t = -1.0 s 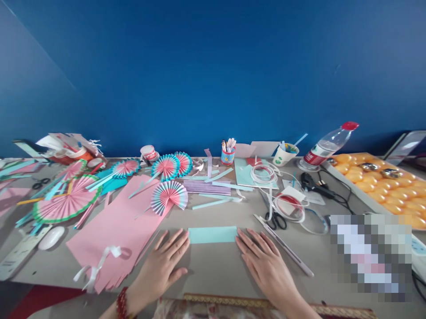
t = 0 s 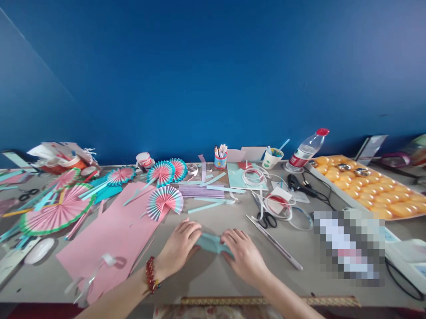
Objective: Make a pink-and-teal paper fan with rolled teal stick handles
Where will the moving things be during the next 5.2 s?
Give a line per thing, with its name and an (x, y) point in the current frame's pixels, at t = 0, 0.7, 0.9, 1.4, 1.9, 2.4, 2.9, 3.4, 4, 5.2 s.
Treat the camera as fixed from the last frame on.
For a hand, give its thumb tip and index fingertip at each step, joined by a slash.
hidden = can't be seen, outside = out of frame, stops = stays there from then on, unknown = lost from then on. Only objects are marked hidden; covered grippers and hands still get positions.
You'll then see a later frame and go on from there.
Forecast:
light teal paper strip: (211, 243) (213, 232) (213, 229) (213, 230) (213, 230) (213, 230) (213, 229) (212, 229) (211, 228) (216, 229)
left hand: (199, 242)/(204, 237) (195, 237)/(197, 241) (194, 234)/(194, 238) (193, 233)/(189, 236) (193, 233)/(188, 236) (191, 232)/(187, 236) (191, 232)/(187, 236) (190, 232)/(189, 232) (191, 237)/(215, 236) (193, 249)/(201, 235)
right hand: (224, 248)/(222, 246) (233, 244)/(230, 248) (233, 239)/(231, 242) (232, 235)/(235, 239) (231, 234)/(236, 239) (231, 234)/(236, 240) (231, 233)/(236, 239) (232, 234)/(234, 235) (226, 245)/(213, 238) (259, 256)/(236, 241)

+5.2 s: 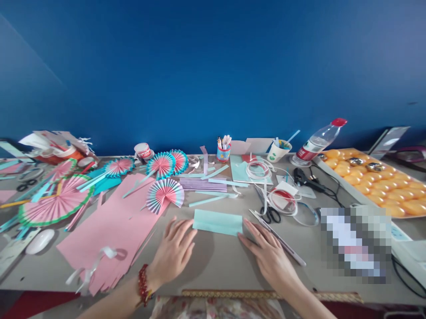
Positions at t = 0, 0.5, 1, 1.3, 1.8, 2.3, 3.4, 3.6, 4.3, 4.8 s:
light teal paper strip: (218, 222) (214, 225) (212, 221) (211, 223) (212, 228) (211, 226) (207, 226) stops
left hand: (193, 243)/(202, 229) (206, 235)/(210, 232) (214, 243)/(211, 227) (194, 229)/(198, 231) (194, 227)/(195, 228) (193, 227)/(191, 230) (185, 227)/(182, 231) stops
right hand: (261, 249)/(238, 234) (251, 227)/(235, 216) (216, 226)/(214, 226) (226, 229)/(223, 230) (231, 232)/(230, 237) (231, 233)/(230, 237) (230, 227)/(234, 233) stops

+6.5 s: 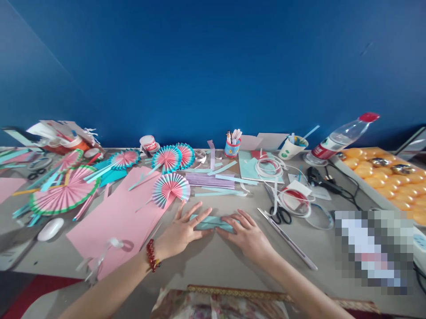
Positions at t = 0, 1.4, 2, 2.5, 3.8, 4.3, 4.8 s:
left hand: (195, 228)/(216, 230) (175, 232)/(191, 228) (206, 255)/(213, 232) (205, 229)/(210, 229) (197, 219)/(196, 222) (197, 220)/(195, 222) (193, 219)/(189, 222)
right hand: (230, 235)/(217, 231) (252, 244)/(240, 236) (254, 242)/(241, 237) (228, 229)/(228, 230) (234, 223)/(238, 226) stops

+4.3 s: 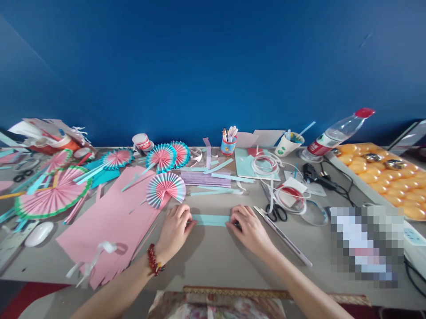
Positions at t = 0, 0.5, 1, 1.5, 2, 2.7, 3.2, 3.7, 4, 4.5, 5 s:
light teal paper strip: (210, 220) (209, 220) (210, 221) (212, 219) (212, 220) (211, 220) (216, 229) (210, 228) (214, 217) (212, 214) (216, 226)
left hand: (193, 220)/(191, 222) (189, 219)/(185, 222) (182, 220)/(203, 215) (191, 224)/(212, 227) (177, 225)/(202, 226) (167, 231)/(185, 224) (202, 232)/(207, 225) (212, 231)/(219, 224) (207, 224)/(217, 223) (207, 225)/(205, 223) (207, 233)/(207, 233)
right hand: (230, 221)/(233, 225) (230, 221)/(234, 225) (238, 224)/(225, 223) (233, 228)/(214, 226) (241, 228)/(223, 227) (255, 237)/(235, 228) (253, 237)/(243, 233) (228, 229)/(219, 225) (220, 222)/(220, 221) (219, 219)/(221, 221) (229, 231)/(227, 233)

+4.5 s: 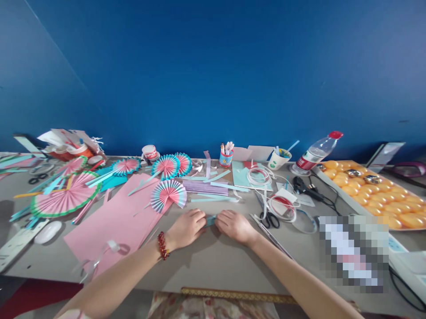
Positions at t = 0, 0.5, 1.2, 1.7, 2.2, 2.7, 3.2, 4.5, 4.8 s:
light teal paper strip: (211, 220) (214, 231) (209, 229) (210, 229) (210, 229) (211, 229) (211, 229) (204, 230) (205, 229)
left hand: (205, 229)/(204, 228) (205, 236)/(206, 238) (192, 230)/(194, 233) (190, 230)/(192, 233) (190, 230)/(192, 234) (191, 230)/(191, 234) (191, 230)/(191, 233) (181, 229)/(181, 233) (182, 230)/(182, 233)
right hand: (217, 224)/(219, 226) (226, 235)/(224, 238) (226, 229)/(225, 233) (228, 228)/(229, 231) (231, 228)/(231, 232) (233, 228)/(232, 231) (232, 228)/(231, 231) (230, 238)/(211, 232) (229, 237)/(211, 232)

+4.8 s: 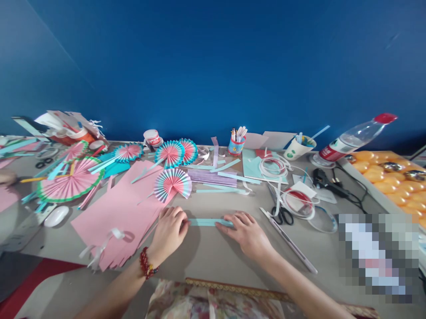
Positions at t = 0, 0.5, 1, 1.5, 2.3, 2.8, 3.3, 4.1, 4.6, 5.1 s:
left hand: (186, 221)/(186, 224) (184, 224)/(208, 221) (176, 231)/(197, 225) (183, 237)/(196, 224) (207, 265)/(215, 224) (202, 227)/(210, 225) (196, 217)/(196, 220) (197, 222)/(214, 216) (197, 252)/(201, 220) (192, 248)/(194, 220)
right hand: (236, 231)/(217, 225) (232, 232)/(217, 226) (233, 232)/(217, 226) (230, 232)/(217, 226) (255, 237)/(242, 225) (230, 225)/(227, 225) (230, 219)/(233, 222) (223, 228)/(212, 220) (228, 230)/(218, 218) (242, 232)/(233, 218)

